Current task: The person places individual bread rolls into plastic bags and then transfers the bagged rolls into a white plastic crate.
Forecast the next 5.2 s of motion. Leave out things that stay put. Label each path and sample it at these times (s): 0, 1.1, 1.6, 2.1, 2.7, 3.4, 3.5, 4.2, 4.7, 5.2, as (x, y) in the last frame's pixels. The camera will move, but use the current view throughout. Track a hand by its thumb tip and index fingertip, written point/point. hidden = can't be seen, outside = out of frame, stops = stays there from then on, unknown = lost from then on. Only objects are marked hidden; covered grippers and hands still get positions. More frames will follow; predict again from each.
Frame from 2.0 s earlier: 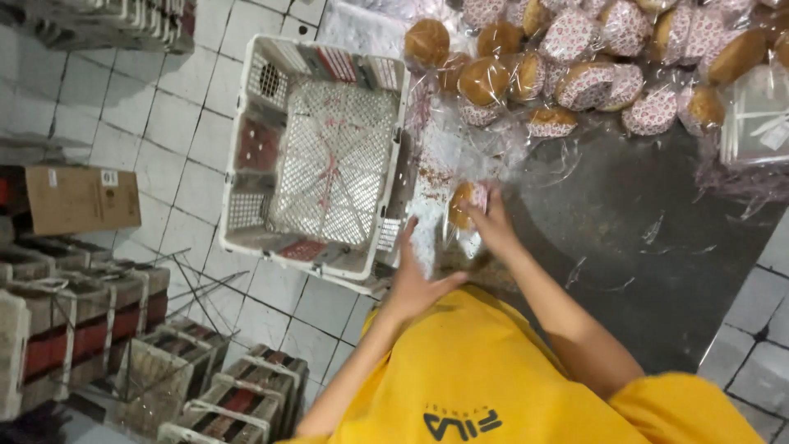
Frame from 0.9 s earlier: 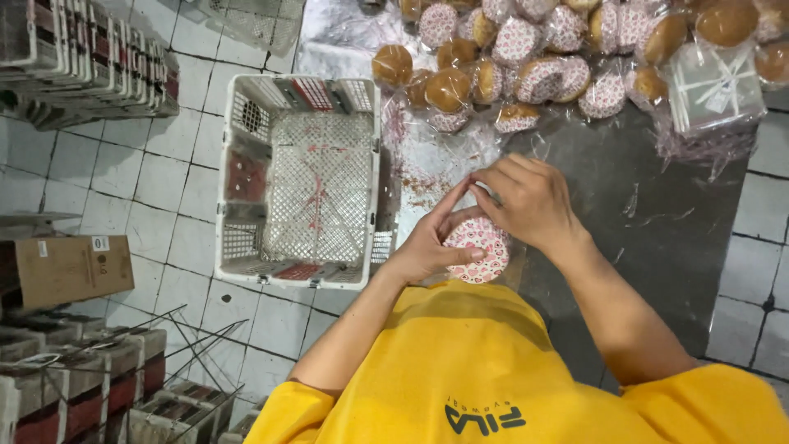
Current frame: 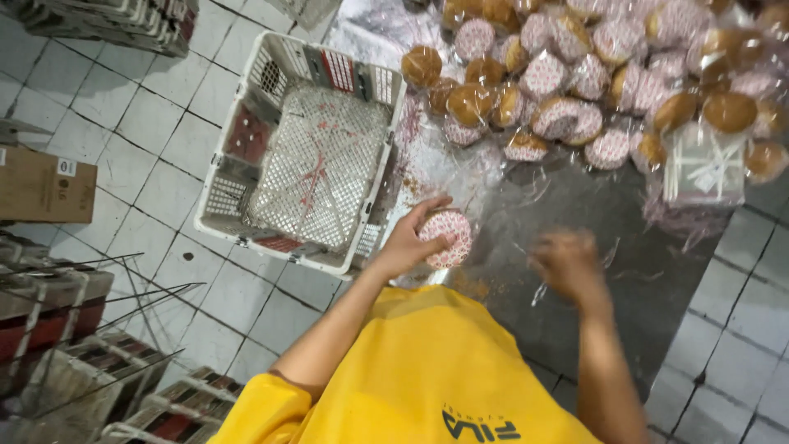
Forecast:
bagged bread roll: (446, 238) (410, 210) (414, 207) (409, 228) (405, 249) stops
bagged bread roll: (470, 104) (470, 104) (467, 100) (487, 166) (404, 263) (409, 262) (412, 257) (485, 270) (412, 282) (402, 262)
left hand: (450, 238)/(443, 194) (377, 204)/(371, 203) (406, 219)/(414, 185) (446, 263)/(426, 224) (396, 257)/(385, 245) (411, 257)/(402, 244) (415, 252)/(406, 238) (489, 267)/(482, 250) (420, 276)/(403, 258) (404, 261)/(397, 244)
right hand: (552, 260)/(544, 250) (420, 210)/(434, 210) (459, 115)/(466, 89) (495, 160)/(488, 155) (396, 148)/(408, 111) (442, 164)/(445, 168) (480, 186)/(480, 189) (640, 317)/(647, 312) (410, 171)/(415, 151) (402, 124)/(397, 103)

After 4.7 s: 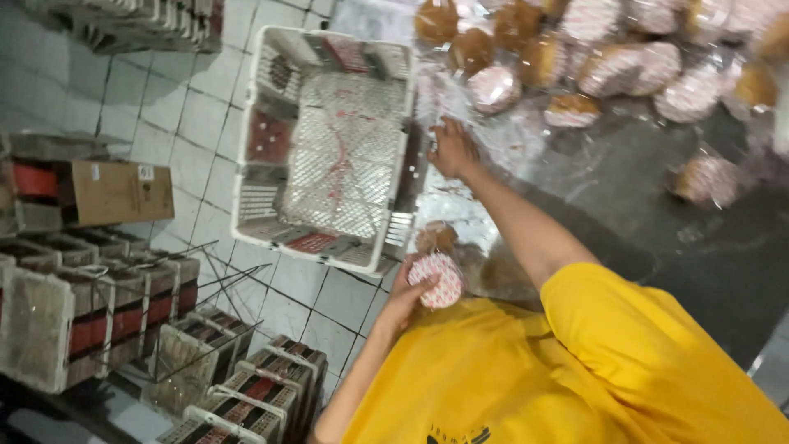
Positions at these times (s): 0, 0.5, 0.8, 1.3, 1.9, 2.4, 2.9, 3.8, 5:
bagged bread roll: (435, 280) (390, 239) (397, 232) (440, 253) (462, 259) (457, 282) (538, 289) (558, 270) (502, 279)
left hand: (441, 276)/(426, 254) (419, 265)/(416, 242) (420, 252)/(414, 232) (437, 261)/(427, 236) (462, 265)/(449, 238) (451, 282)/(438, 260) (511, 275)/(502, 252) (532, 256)/(527, 226) (498, 254)/(494, 226)
right hand: (432, 154)/(435, 131) (420, 101)/(413, 77) (480, 168)/(472, 155) (418, 134)/(416, 107) (510, 195)/(522, 163) (477, 207)/(489, 188) (705, 265)/(687, 276) (534, 266)/(545, 235) (650, 282)/(652, 274)

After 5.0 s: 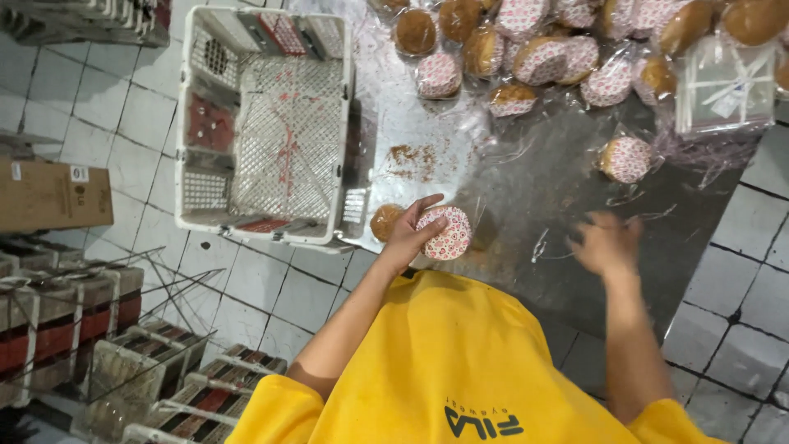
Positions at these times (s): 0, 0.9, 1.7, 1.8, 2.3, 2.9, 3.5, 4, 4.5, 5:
bagged bread roll: (444, 232) (475, 219) (439, 208) (440, 208) (437, 206) hidden hidden hidden hidden hidden
bagged bread roll: (625, 159) (625, 159) (622, 148) (599, 164) (472, 247) stops
bagged bread roll: (512, 99) (512, 99) (512, 99) (512, 99) (504, 105) (450, 196) (398, 211) (380, 217) (442, 198) (493, 233)
left hand: (445, 221)/(442, 197) (454, 189)/(452, 188) (457, 247)/(455, 214) (459, 241)/(452, 214) (446, 236)/(445, 211) (457, 194)/(445, 165) (383, 217)/(408, 139) (363, 226)/(397, 154) (452, 204)/(450, 167) (486, 169)/(491, 173)
right hand: (582, 249)/(584, 243) (499, 192)/(508, 196) (600, 157)/(631, 136) (591, 162)/(612, 151) (502, 127)/(502, 89) (461, 213)/(474, 181) (418, 157)/(417, 143) (555, 150)/(538, 165) (519, 233)/(528, 205) (511, 223)/(513, 195)

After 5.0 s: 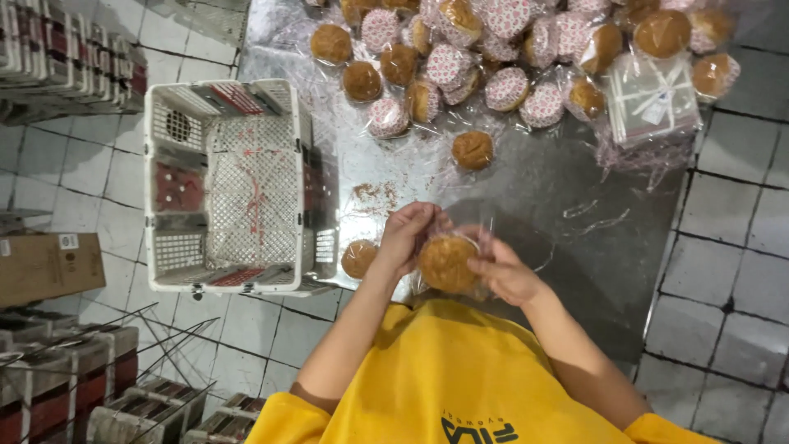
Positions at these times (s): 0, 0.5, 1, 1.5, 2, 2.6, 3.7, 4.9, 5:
bagged bread roll: (449, 263) (417, 226) (373, 188) (368, 209) stops
bagged bread roll: (472, 150) (472, 150) (463, 154) (465, 197) (467, 239) stops
bagged bread roll: (387, 116) (387, 116) (387, 116) (380, 118) (429, 170) (440, 231) (404, 246) (405, 273) (402, 266)
bagged bread roll: (424, 100) (424, 100) (424, 100) (408, 97) (420, 128) stops
left hand: (429, 206)/(436, 209) (399, 222)/(395, 226) (367, 214)/(368, 191) (403, 224)/(413, 206) unknown
right hand: (460, 253)/(461, 225) (430, 231)/(440, 227) (457, 170)/(463, 141) (380, 127)/(381, 96) (416, 179)/(432, 164) (466, 253)/(476, 224) (411, 275)/(415, 244) (547, 225)/(551, 221) (530, 243)/(533, 235)

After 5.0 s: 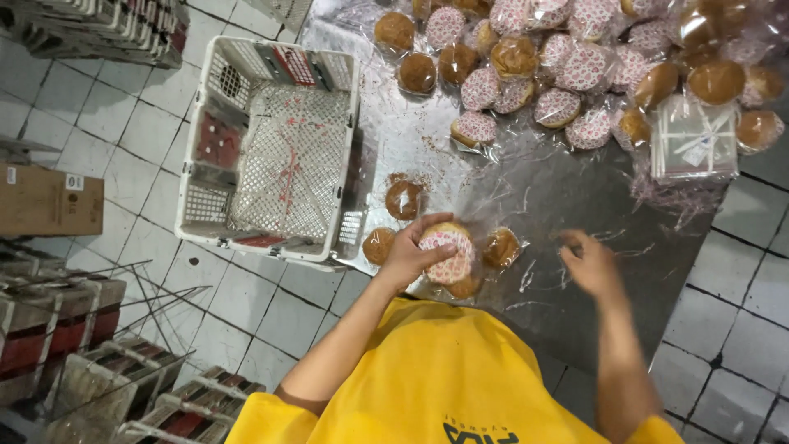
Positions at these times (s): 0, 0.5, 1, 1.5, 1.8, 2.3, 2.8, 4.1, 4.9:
bagged bread roll: (446, 253) (455, 248) (421, 196) (400, 184) (409, 152) (426, 155) stops
bagged bread roll: (473, 130) (473, 130) (473, 130) (473, 130) (471, 125) (470, 182) (515, 262) (471, 253) (437, 220)
left hand: (452, 247)/(445, 210) (439, 199)/(449, 188) (396, 167)/(393, 169) (379, 163)/(374, 169) (418, 173)/(416, 156) (486, 206)/(459, 165) (524, 263)/(531, 214) (469, 203)/(473, 202) (411, 203)/(419, 214)
right hand: (563, 256)/(566, 249) (474, 246)/(461, 221) (445, 170)/(457, 176) (420, 178)/(423, 175) (463, 153)/(473, 112) (504, 213)/(496, 203) (532, 216)/(539, 216) (491, 253)/(496, 226) (453, 226)/(462, 216)

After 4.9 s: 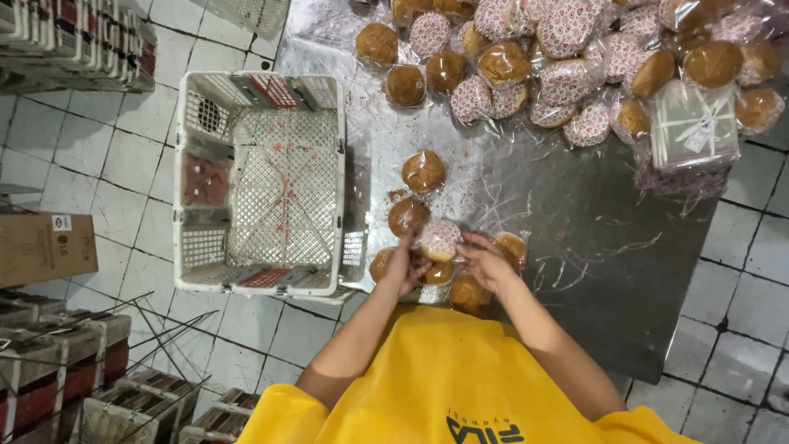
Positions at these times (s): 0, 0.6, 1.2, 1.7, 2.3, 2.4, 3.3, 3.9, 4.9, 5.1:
bagged bread roll: (408, 217) (408, 217) (408, 217) (408, 217) (408, 217) (408, 217) (408, 217) hidden (401, 212) (420, 198)
bagged bread roll: (423, 171) (423, 171) (423, 171) (423, 171) (423, 171) (423, 171) (407, 139) (302, 107) stops
bagged bread roll: (439, 239) (381, 186) (377, 189) (377, 189) (377, 189) (377, 189) (377, 189) (377, 189) (314, 172) (276, 179)
bagged bread roll: (503, 64) (488, 66) (413, 214) (385, 244) (225, 125) (234, 129) (209, 122) (218, 113) stops
bagged bread roll: (471, 100) (471, 100) (454, 145) (455, 178) (274, 125) (281, 124) (262, 114) stops
bagged bread roll: (508, 99) (508, 99) (500, 164) (496, 158) stops
left hand: (412, 230)/(421, 237) (398, 232)/(390, 180) (421, 214)/(409, 201) (385, 234)/(380, 226) (228, 126)/(220, 127) (242, 140)/(224, 139) (226, 140)/(222, 128) (271, 143)/(262, 104) (292, 164)/(295, 161) (256, 174)/(259, 176)
right hand: (457, 248)/(464, 234) (472, 85)/(495, 47) (446, 171)/(438, 136) (490, 155)/(462, 154) (276, 125)/(307, 121) (286, 127)/(311, 118) (397, 138)/(410, 121) (288, 125)/(291, 97) (371, 218)/(392, 179) (384, 207)/(407, 183)

